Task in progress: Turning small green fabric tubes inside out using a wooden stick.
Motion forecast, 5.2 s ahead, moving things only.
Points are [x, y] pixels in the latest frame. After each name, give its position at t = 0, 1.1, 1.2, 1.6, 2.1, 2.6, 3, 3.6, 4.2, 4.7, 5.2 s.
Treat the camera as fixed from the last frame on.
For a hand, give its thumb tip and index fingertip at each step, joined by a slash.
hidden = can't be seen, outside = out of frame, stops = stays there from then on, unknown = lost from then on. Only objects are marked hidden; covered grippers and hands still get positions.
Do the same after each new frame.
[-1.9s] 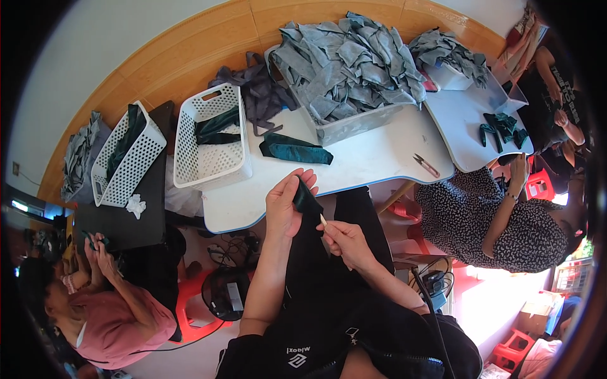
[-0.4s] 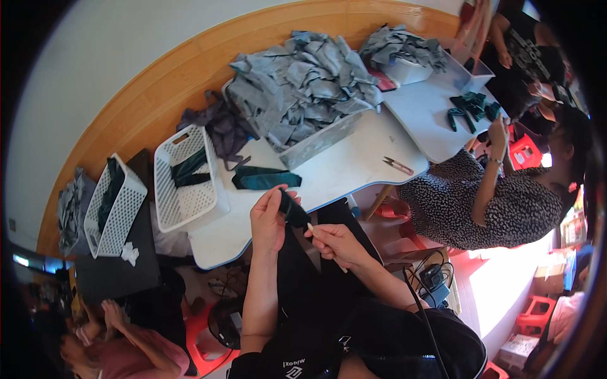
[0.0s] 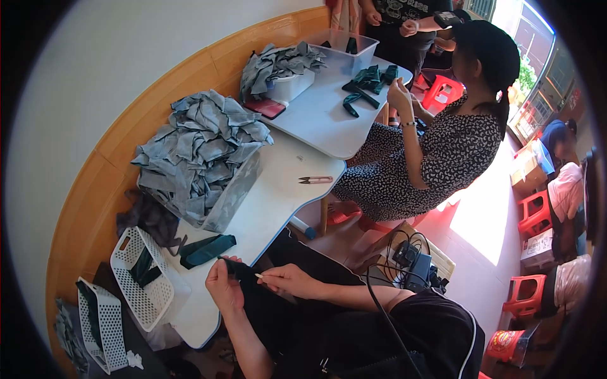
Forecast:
wooden stick: [263, 279] [269, 260] [273, 255] [302, 221] [280, 257] [261, 286] [257, 289] [263, 286] [264, 291] stops
green fabric tube: [241, 272] [243, 246] [247, 240] [286, 199] [256, 241] [231, 275] [229, 277] [232, 268] [243, 288] [239, 298] [239, 295]
left hand: [219, 261]/[223, 257] [226, 238]/[228, 231] [233, 230]/[234, 221] [278, 200]/[279, 198] [232, 227]/[236, 223] [206, 269]/[215, 264] [206, 268]/[214, 266] [245, 278]/[237, 272] [285, 302]/[279, 295] [210, 286]/[216, 274] [210, 287]/[215, 277]
right hand: [263, 278]/[259, 285] [282, 270]/[278, 271] [285, 265]/[281, 265] [310, 228]/[302, 234] [295, 263]/[288, 270] [274, 293]/[272, 292] [270, 294]/[271, 304] [278, 291]/[277, 301] [275, 295]/[272, 302] [278, 297]/[275, 304] [279, 298]/[276, 305]

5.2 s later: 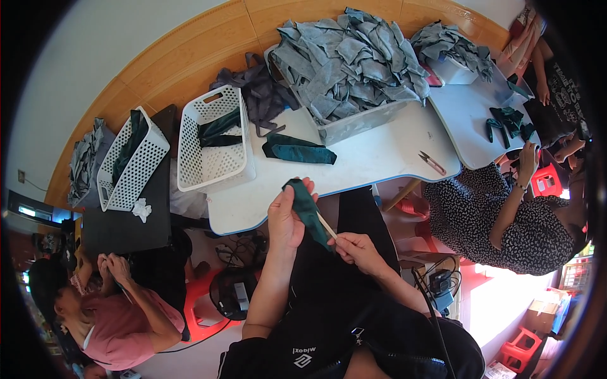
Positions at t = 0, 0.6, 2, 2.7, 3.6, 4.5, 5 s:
wooden stick: [326, 226] [328, 226] [348, 210] [379, 206] [392, 198] [395, 197] [403, 187]
green fabric tube: [309, 213] [309, 205] [337, 179] [381, 177] [394, 172] [403, 169] [415, 155]
left hand: [287, 187]/[297, 180] [298, 184]/[305, 177] [330, 160]/[337, 151] [383, 155]/[386, 157] [395, 149]/[398, 151] [405, 150]/[407, 150] [419, 132]/[421, 134]
right hand: [339, 240]/[329, 244] [339, 240]/[329, 244] [356, 223]/[347, 229] [381, 220]/[370, 221] [394, 213]/[385, 214] [397, 211]/[388, 212] [404, 200]/[396, 202]

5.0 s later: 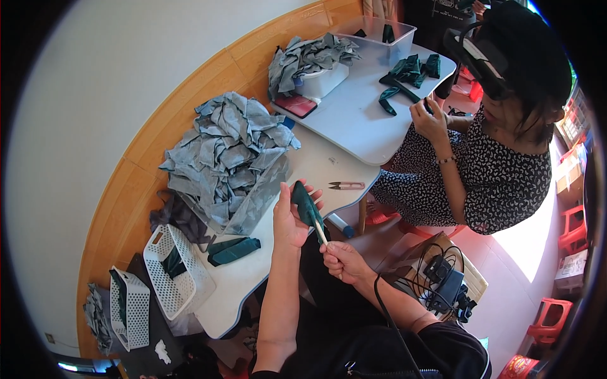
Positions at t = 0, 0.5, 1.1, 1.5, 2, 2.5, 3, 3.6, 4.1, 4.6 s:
wooden stick: [322, 234] [329, 232] [326, 236] [330, 241] [332, 233] [332, 237] [327, 194] [325, 186] [325, 207] [345, 197]
green fabric tube: [306, 207] [316, 212] [314, 213] [320, 222] [321, 209] [323, 217] [309, 204] [283, 197] [254, 202] [288, 199]
left hand: [294, 186]/[303, 182] [308, 188]/[308, 181] [301, 187]/[310, 184] [311, 197]/[318, 199] [313, 183]/[320, 177] [320, 191]/[325, 191] [301, 188]/[302, 183] [259, 188]/[255, 185] [229, 193]/[226, 193] [252, 206]/[247, 201]
right hand: [330, 244]/[323, 251] [333, 244]/[326, 241] [334, 250]/[324, 253] [337, 252]/[328, 257] [340, 244]/[333, 251] [337, 248]/[330, 253] [331, 227]/[331, 220] [305, 205]/[302, 204] [305, 212]/[298, 216] [321, 196]/[327, 206]

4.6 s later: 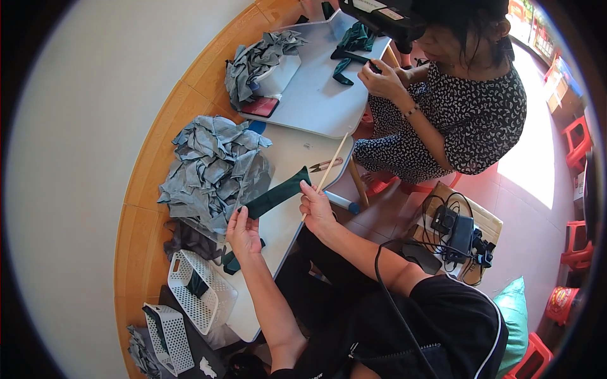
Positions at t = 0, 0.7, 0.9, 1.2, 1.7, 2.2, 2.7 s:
wooden stick: [325, 176] [316, 218] [304, 231] [253, 251] [253, 267] [272, 279] [279, 282]
green fabric tube: [276, 194] [208, 284] [171, 291] [203, 297] stops
green fabric tube: [233, 263] [233, 263] [233, 263] [233, 263] [241, 269] [240, 291] [240, 289]
left hand: [243, 210]/[238, 208] [179, 289]/[175, 286] [142, 304]/[140, 300] [190, 315]/[179, 315] [254, 270]/[266, 259] [239, 288]/[247, 284] [234, 294]/[246, 280]
right hand: [302, 183]/[311, 189] [310, 240]/[305, 244] [302, 256]/[297, 258] [272, 245]/[267, 237] [270, 259]/[268, 257] [295, 279]/[292, 278] [303, 278]/[301, 273]

